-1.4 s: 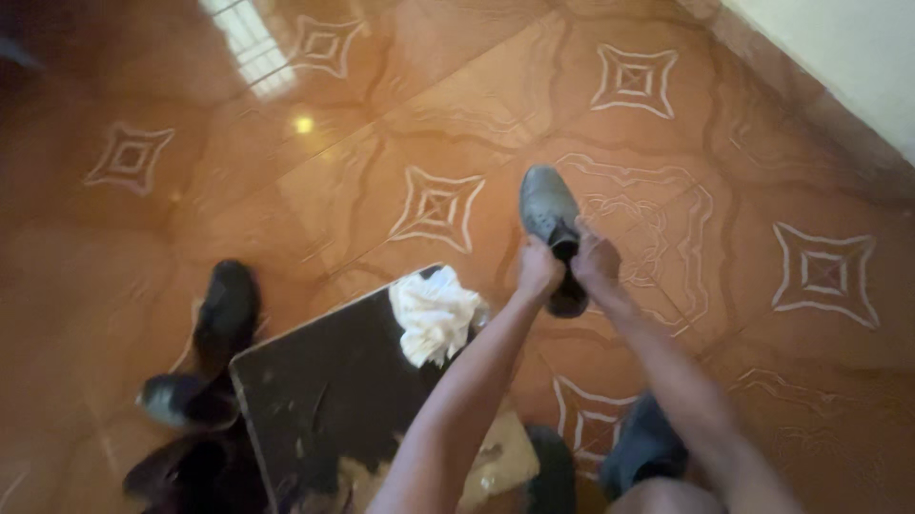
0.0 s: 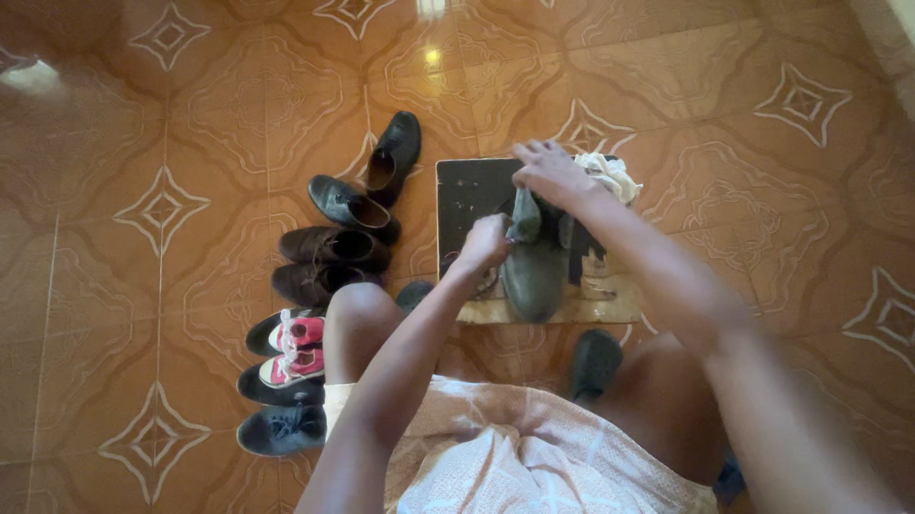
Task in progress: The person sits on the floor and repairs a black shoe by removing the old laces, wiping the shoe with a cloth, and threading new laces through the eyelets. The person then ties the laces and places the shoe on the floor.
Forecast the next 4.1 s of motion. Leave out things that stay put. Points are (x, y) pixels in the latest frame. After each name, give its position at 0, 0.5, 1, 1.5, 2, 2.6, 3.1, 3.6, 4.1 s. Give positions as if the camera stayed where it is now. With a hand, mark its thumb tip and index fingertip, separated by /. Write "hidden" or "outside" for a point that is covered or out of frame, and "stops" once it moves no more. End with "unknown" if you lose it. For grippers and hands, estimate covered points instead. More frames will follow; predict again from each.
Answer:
dark grey-black leather shoe: (535, 253) (536, 234) (532, 245) stops
black shoelace: (460, 267) (484, 237) (505, 232) (535, 198) (541, 227) (569, 175) (554, 206) (545, 223) (548, 221)
left hand: (509, 242)/(508, 224) (475, 244)/(474, 240) (511, 199)/(509, 198) (500, 187)/(501, 209) (542, 207)/(529, 210) (468, 145)/(464, 173) (540, 205)/(538, 201) stops
right hand: (524, 183)/(520, 185) (549, 220)/(563, 186) (523, 218)/(522, 176) (573, 199)/(568, 192) (551, 229)/(542, 206) (666, 182)/(658, 179) (560, 208)/(558, 205) (553, 227)/(551, 196) (551, 218)/(546, 210)

